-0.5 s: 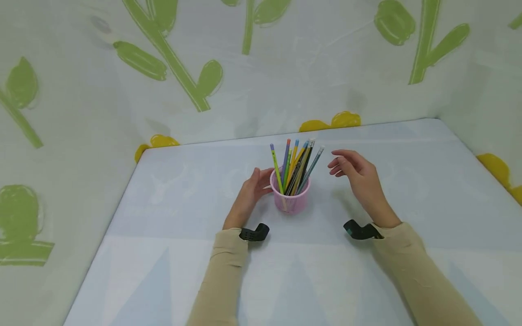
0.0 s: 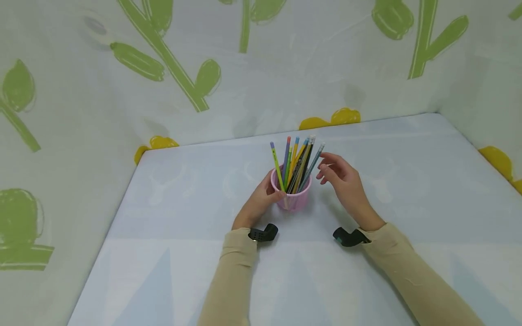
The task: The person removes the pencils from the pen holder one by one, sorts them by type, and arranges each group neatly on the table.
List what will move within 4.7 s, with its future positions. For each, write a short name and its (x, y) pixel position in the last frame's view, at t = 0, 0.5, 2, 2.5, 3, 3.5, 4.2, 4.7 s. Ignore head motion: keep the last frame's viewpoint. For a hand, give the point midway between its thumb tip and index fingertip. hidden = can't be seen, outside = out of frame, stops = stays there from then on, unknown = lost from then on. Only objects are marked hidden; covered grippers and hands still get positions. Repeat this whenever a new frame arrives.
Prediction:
teal-gray pencil: (312, 167) (314, 166) (339, 166) (331, 178) (323, 185) (320, 188) stops
right hand: (319, 160) (306, 171) (337, 156) (326, 167) (317, 172) (312, 184) (314, 184) (315, 179)

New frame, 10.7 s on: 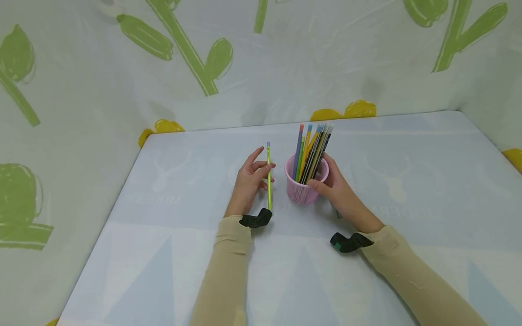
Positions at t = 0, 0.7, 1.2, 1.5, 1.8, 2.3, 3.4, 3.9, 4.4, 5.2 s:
lime-yellow pencil with purple eraser: (269, 177) (260, 180) (258, 182) (258, 185) (258, 185) (253, 186) stops
black striped pencil with white eraser: hidden hidden hidden hidden hidden hidden hidden (321, 156) (325, 159) (340, 155)
left hand: (266, 157) (263, 164) (263, 172) (263, 172) (261, 170) (260, 164) (290, 155) (292, 158) stops

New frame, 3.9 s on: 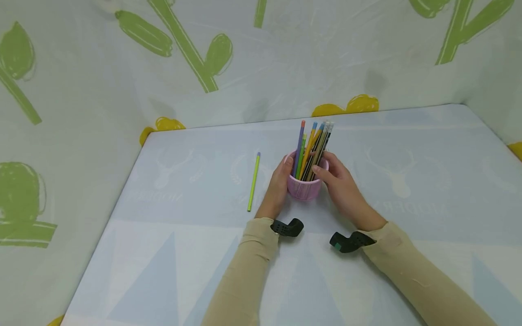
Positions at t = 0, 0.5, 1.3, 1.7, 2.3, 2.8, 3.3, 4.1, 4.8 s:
black striped pencil with white eraser: (322, 152) (326, 155) (343, 150) (352, 150) (366, 145) (374, 150) (357, 167) (356, 181) (361, 191)
right hand: (312, 158) (318, 159) (334, 153) (347, 150) (364, 142) (368, 140) (348, 152) (340, 164) (345, 164)

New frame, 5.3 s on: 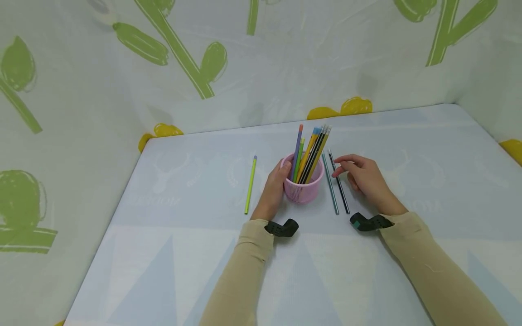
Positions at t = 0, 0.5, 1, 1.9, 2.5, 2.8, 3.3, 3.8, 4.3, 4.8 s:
purple pencil with orange eraser: (296, 152) (296, 152) (296, 152) (296, 152) (296, 152) (296, 152) (304, 155) (301, 159) (282, 150) (268, 151)
left hand: (290, 156) (290, 157) (290, 157) (291, 158) (291, 158) (291, 159) (300, 164) (300, 169) (287, 157) (268, 150)
right hand: (339, 160) (333, 155) (319, 154) (306, 164) (305, 164) (303, 166) (306, 164) (307, 165) stops

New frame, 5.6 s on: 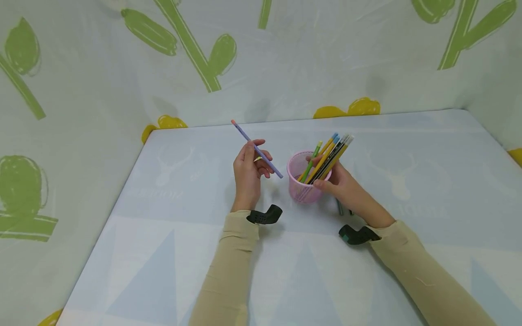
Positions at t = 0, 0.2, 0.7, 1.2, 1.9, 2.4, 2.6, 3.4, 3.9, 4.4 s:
purple pencil with orange eraser: (257, 149) (254, 151) (249, 153) (246, 157) (244, 165) (247, 171) (248, 172) (255, 155) stops
left hand: (256, 142) (254, 143) (250, 147) (247, 152) (245, 163) (246, 165) (247, 168) (248, 161) (265, 157) (284, 158)

